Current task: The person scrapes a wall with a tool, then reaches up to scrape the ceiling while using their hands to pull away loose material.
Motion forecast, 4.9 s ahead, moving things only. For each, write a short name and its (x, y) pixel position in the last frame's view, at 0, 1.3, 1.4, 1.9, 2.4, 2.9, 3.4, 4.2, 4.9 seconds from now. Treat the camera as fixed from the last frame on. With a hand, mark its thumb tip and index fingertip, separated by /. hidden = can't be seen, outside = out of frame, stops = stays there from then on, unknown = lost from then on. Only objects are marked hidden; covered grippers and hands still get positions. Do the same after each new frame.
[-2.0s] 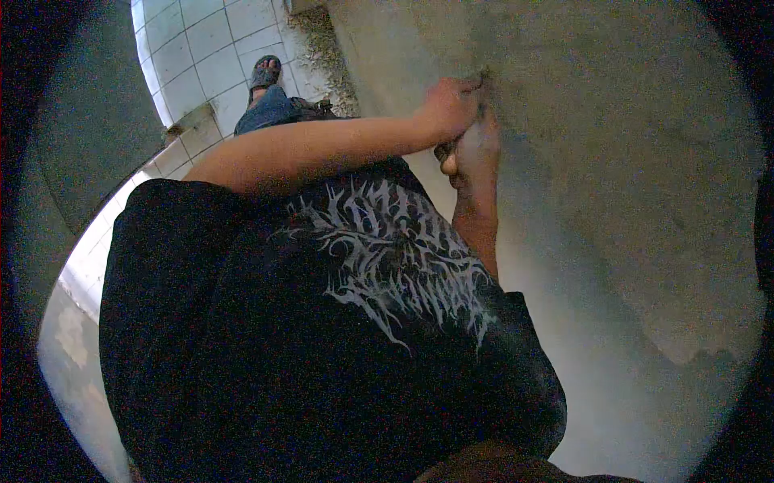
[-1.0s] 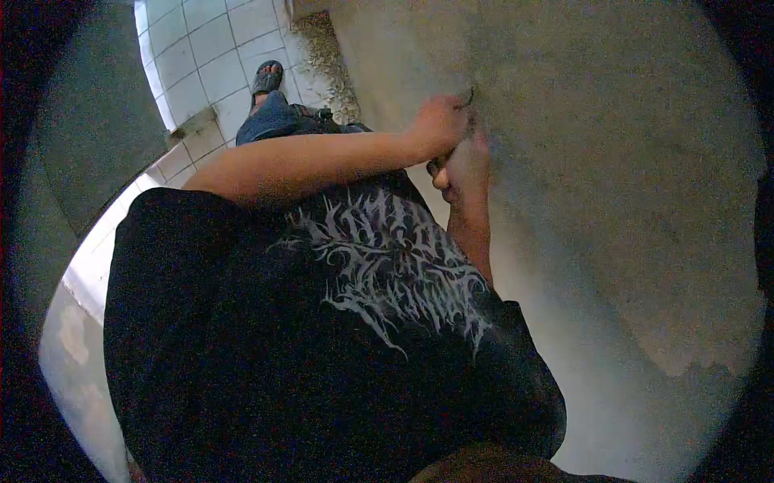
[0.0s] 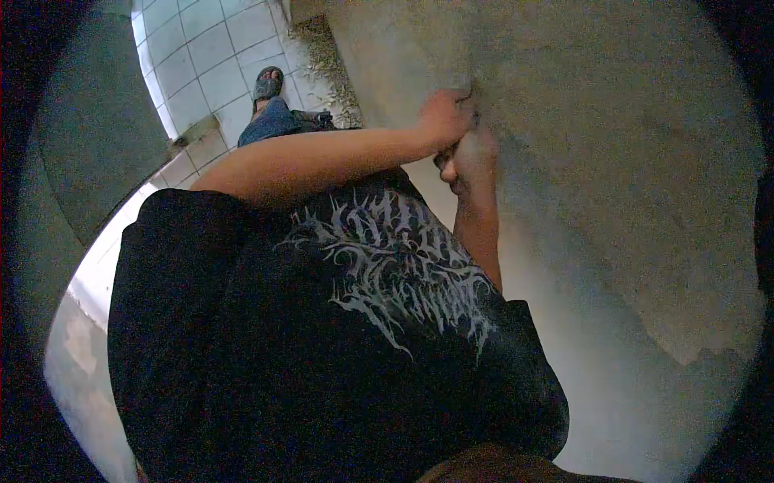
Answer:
metal paint scraper: (464, 121) (456, 116) (453, 115) (457, 114) (460, 115) (460, 115) (467, 113) (458, 103) (463, 109)
left hand: (473, 109)/(477, 95) (463, 105)/(460, 100) (465, 108)/(464, 97) (468, 104)/(472, 86) stops
right hand: (471, 126)/(455, 133) (460, 111)/(444, 113) (463, 113)/(446, 112) (484, 119)/(451, 107) (469, 116)/(437, 111) (478, 111)/(449, 100) (469, 113)/(454, 101) (437, 116)/(449, 99) (453, 110)/(441, 98)

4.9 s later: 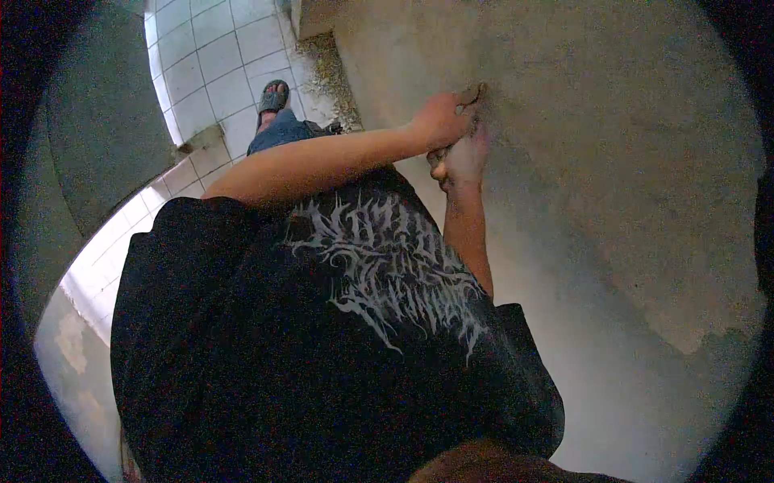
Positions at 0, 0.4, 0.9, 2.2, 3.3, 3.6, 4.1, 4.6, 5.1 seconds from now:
metal paint scraper: (467, 117) (461, 115) (466, 113) (463, 109) (463, 101) (466, 104) (467, 117) (479, 128) (476, 109)
left hand: (476, 110)/(475, 100) (464, 116)/(458, 109) (480, 105)/(476, 95) (475, 105)/(471, 89) (469, 96)/(470, 79) (477, 94)/(470, 85) (476, 116)/(475, 96) (492, 117)/(485, 108) (486, 100)/(483, 95)
right hand: (458, 117)/(446, 107) (468, 114)/(455, 114) (474, 112)/(468, 106) (476, 108)/(463, 103) (464, 96)/(446, 97) (469, 102)/(452, 100) (481, 124)/(460, 119) (513, 121)/(477, 119) (494, 104)/(470, 110)

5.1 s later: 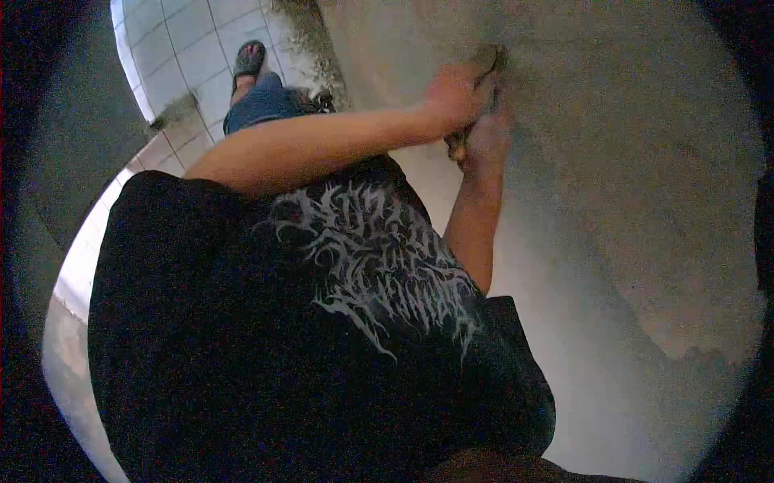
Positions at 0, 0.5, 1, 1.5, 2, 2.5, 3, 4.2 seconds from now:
metal paint scraper: (481, 87) (498, 85) (498, 85) (509, 76) (522, 85) (532, 92) (550, 96) (430, 120)
left hand: (493, 78)/(489, 70) (509, 82)/(510, 65) (502, 84)/(496, 77) (515, 78)/(520, 56) (532, 87)/(526, 72) (539, 97)/(542, 72) (556, 99)/(559, 67) (201, 141)/(202, 143)
right hand: (504, 87)/(474, 87) (514, 83)/(478, 80) (511, 91)/(484, 89) (524, 83)/(513, 76) (545, 81)/(522, 73) (554, 94)/(537, 77) (558, 100)/(541, 93) (431, 123)/(424, 128)

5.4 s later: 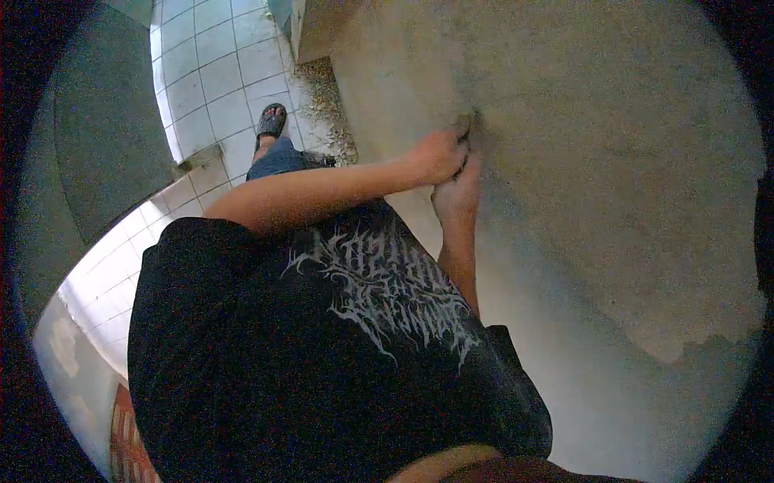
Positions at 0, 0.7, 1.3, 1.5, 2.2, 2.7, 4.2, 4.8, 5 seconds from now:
metal paint scraper: (461, 142) (474, 118) (462, 134) (505, 149) (539, 125) (467, 123) (404, 184) (423, 156) (425, 147)
left hand: (467, 147)/(465, 132) (470, 114)/(471, 97) (334, 81)/(331, 90) (314, 84)/(312, 79) (541, 176)/(548, 132) (478, 143)/(469, 113) (398, 164)/(415, 157) (497, 19)/outside outside
right hand: (442, 150)/(457, 132) (453, 123)/(476, 95) (448, 149)/(469, 131) (483, 166)/(512, 149) (531, 147)/(537, 128) (444, 115)/(463, 95) (391, 174)/(425, 178) (411, 142)/(442, 160) (418, 128)/(441, 154)

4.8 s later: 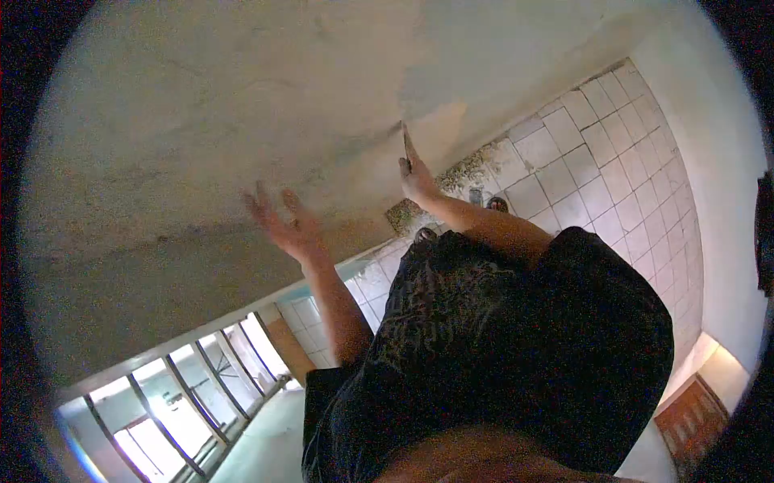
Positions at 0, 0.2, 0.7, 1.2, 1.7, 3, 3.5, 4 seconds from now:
metal paint scraper: (409, 149) (403, 149) (413, 139) (405, 156) (415, 122) (439, 44) outside outside
left hand: (287, 191)/(262, 184) (264, 208)/(237, 203) (262, 209)/(232, 201) (271, 198)/(237, 191) (273, 193)/(240, 184) unknown
right hand: (402, 162)/(406, 133) (391, 160)/(402, 134) (400, 146)/(417, 124) (401, 162)/(409, 140) (409, 132)/(416, 114) (437, 61)/(439, 39) (440, 6)/outside outside

